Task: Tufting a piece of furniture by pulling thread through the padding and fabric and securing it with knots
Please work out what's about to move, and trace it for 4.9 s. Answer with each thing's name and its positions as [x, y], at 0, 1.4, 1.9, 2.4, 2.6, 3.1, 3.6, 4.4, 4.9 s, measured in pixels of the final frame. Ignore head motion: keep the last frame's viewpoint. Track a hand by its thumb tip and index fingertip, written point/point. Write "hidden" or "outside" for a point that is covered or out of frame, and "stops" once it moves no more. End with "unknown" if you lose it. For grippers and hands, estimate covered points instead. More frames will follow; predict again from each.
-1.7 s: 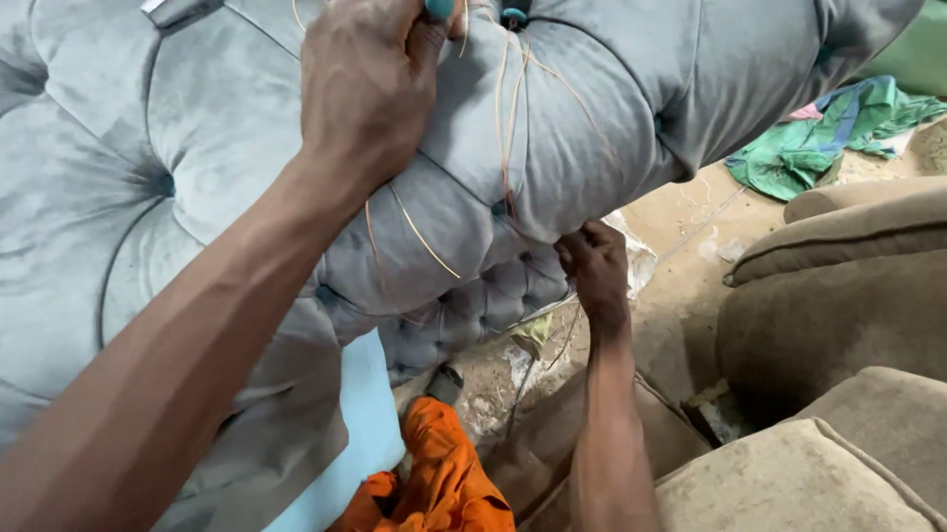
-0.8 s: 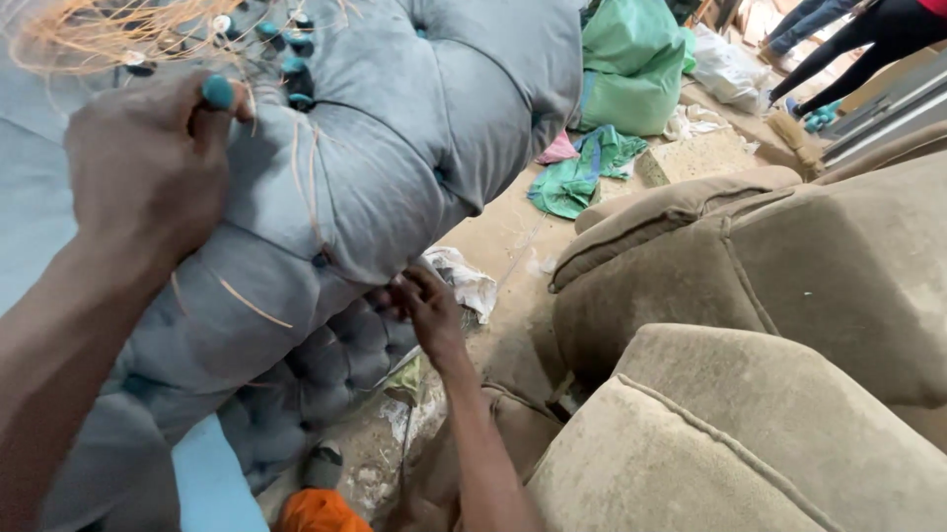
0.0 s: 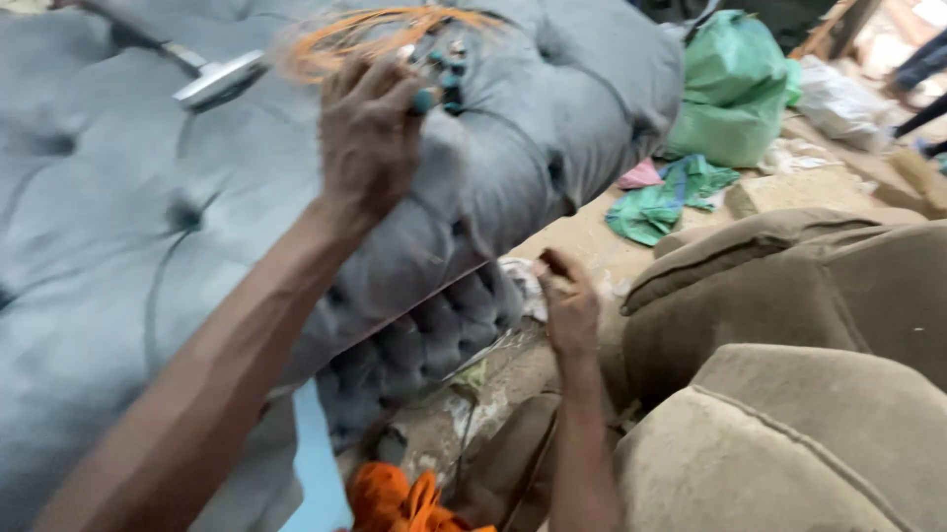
teal covered button with thread: [423, 100] [518, 381] [515, 375] [507, 367] [499, 360] [499, 358] [501, 339] [501, 344] [462, 360]
left hand: [436, 101]/[434, 96] [523, 392]/[532, 362] [510, 366]/[516, 365] [520, 364]/[516, 361] [502, 359]/[498, 357] [499, 351]/[496, 366] [498, 341]/[503, 334] [501, 345]/[500, 342] [399, 360]/[393, 359]
right hand: [537, 268]/[547, 252] [523, 399]/[524, 408] [548, 390]/[546, 388] [489, 380]/[494, 333] [500, 371]/[505, 345] [502, 361]/[502, 359] [509, 341]/[509, 344] [505, 341]/[506, 340] [499, 364]/[500, 352]

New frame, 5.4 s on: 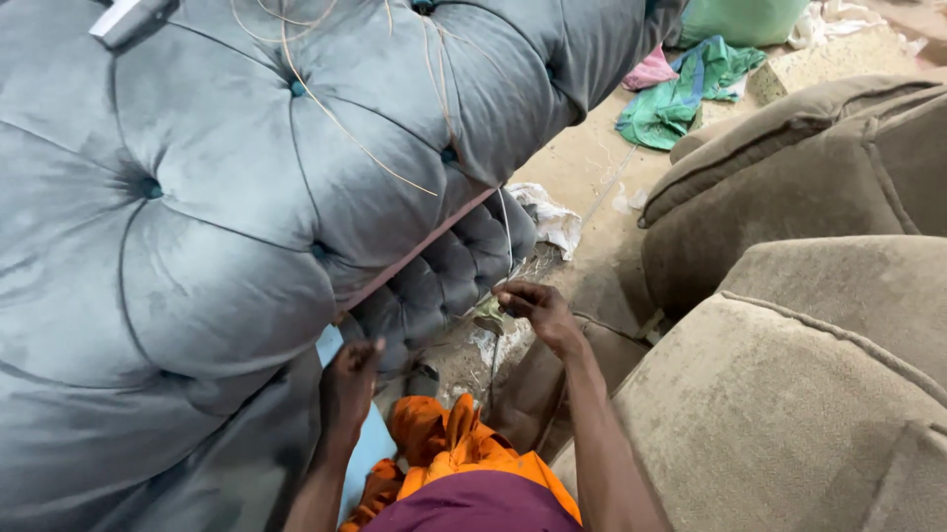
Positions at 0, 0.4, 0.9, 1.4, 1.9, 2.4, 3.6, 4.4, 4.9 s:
long metal tufting needle: [506, 229] [511, 234] [505, 223] [497, 209] [488, 187] hidden hidden hidden hidden
left hand: [382, 342]/[379, 363] [439, 373]/[427, 356] [470, 120]/[448, 64] [486, 119]/[459, 52] [483, 125]/[457, 54] [494, 160]/[457, 50] [494, 153]/[470, 22] [484, 162]/[463, 24] [483, 164]/[458, 24]
right hand: [499, 296]/[494, 288] [516, 288]/[508, 294] [506, 271]/[498, 289] [493, 246]/[493, 267] [488, 189]/[479, 202] [504, 200]/[497, 188] [477, 163]/[463, 157] [472, 167]/[468, 146] [472, 157]/[456, 159]

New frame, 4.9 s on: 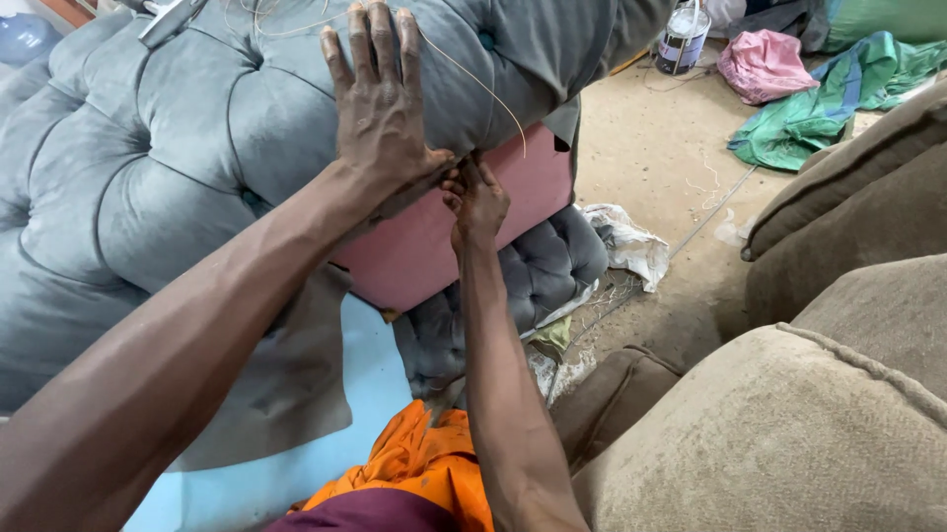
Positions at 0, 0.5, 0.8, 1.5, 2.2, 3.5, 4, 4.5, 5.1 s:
left hand: [457, 151]/[405, 10] [457, 155]/[403, 15] [451, 156]/[401, 14] [416, 76]/[406, 23] [263, 234]/[239, 214] unknown
right hand: [470, 152]/[459, 155] [467, 160]/[460, 163] [465, 160]/[463, 165] [470, 168]/[459, 176] [456, 183]/[453, 167] [425, 182]/[449, 146] [447, 193]/[461, 152] [465, 192]/[490, 166] [446, 263]/[450, 258]

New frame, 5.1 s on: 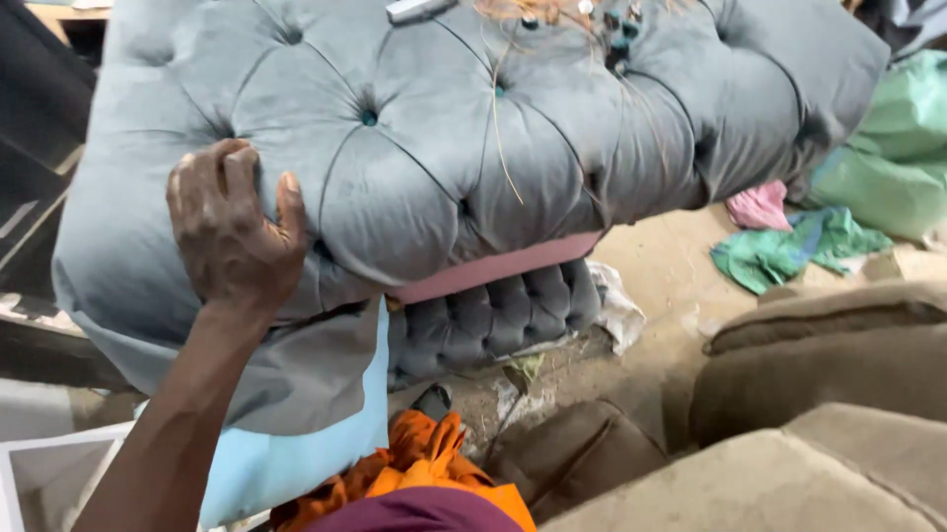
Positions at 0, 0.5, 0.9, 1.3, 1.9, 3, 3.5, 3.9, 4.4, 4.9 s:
left hand: [285, 172]/[257, 160] [298, 172]/[285, 166] [643, 322]/[630, 310] [710, 225]/[719, 220] [729, 187]/[740, 192] outside unknown
right hand: [626, 301]/[616, 294] [660, 297]/[658, 280] [725, 291]/[734, 269] [755, 270]/[779, 254] [663, 233]/[657, 224] [682, 218]/[676, 231] [664, 219]/[655, 211] [663, 222]/[665, 218] [675, 221]/[688, 210] [696, 219]/[686, 217]

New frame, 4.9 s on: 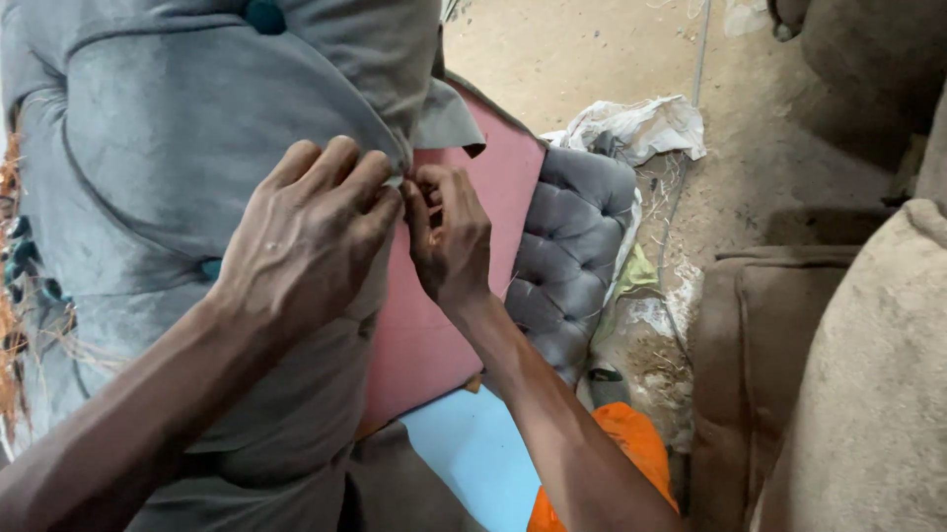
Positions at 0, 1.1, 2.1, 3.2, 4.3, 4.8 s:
left hand: [375, 213]/[375, 214] [337, 168]/[342, 123] [389, 124]/[364, 131] [368, 137]/[366, 120] [386, 205]/[383, 203] [390, 196]/[394, 190]
right hand: [411, 188]/[413, 186] [393, 247]/[364, 178] [398, 183]/[402, 170] [408, 185]/[399, 168] [399, 188]/[392, 182] [442, 194]/[439, 172]

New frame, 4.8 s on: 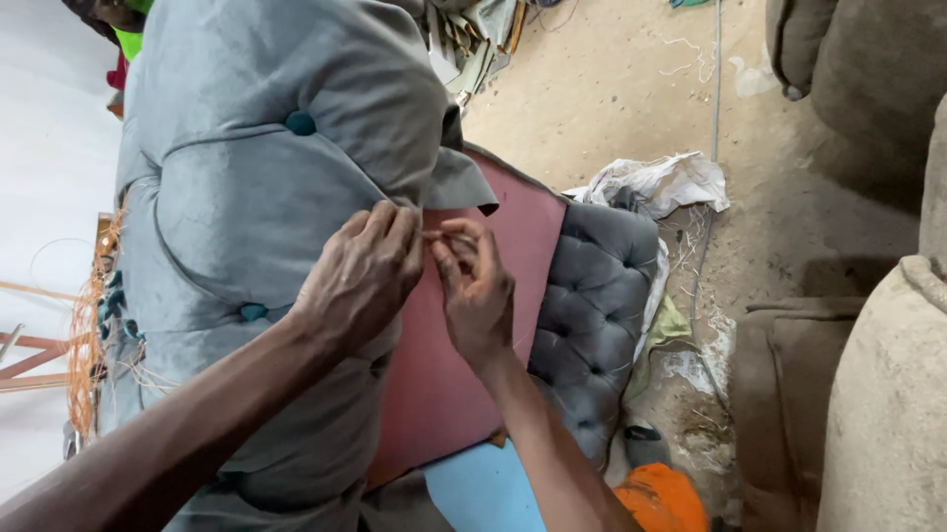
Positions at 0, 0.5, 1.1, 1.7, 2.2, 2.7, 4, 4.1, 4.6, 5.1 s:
left hand: [400, 245]/[404, 240] [383, 275]/[381, 272] [375, 241]/[384, 222] [410, 206]/[386, 207] [397, 190]/[387, 189] [349, 179]/[354, 171] [378, 261]/[335, 159] [372, 269]/[292, 148] [392, 274]/[258, 130] [364, 296]/[263, 141]
right hand: [443, 243]/[441, 224] [420, 275]/[419, 230] [404, 279]/[402, 220] [407, 230]/[408, 213] [408, 228]/[404, 225] [399, 260]/[396, 227] [423, 261]/[414, 223] [426, 263]/[409, 230] [424, 279]/[412, 232] [422, 289]/[416, 245]

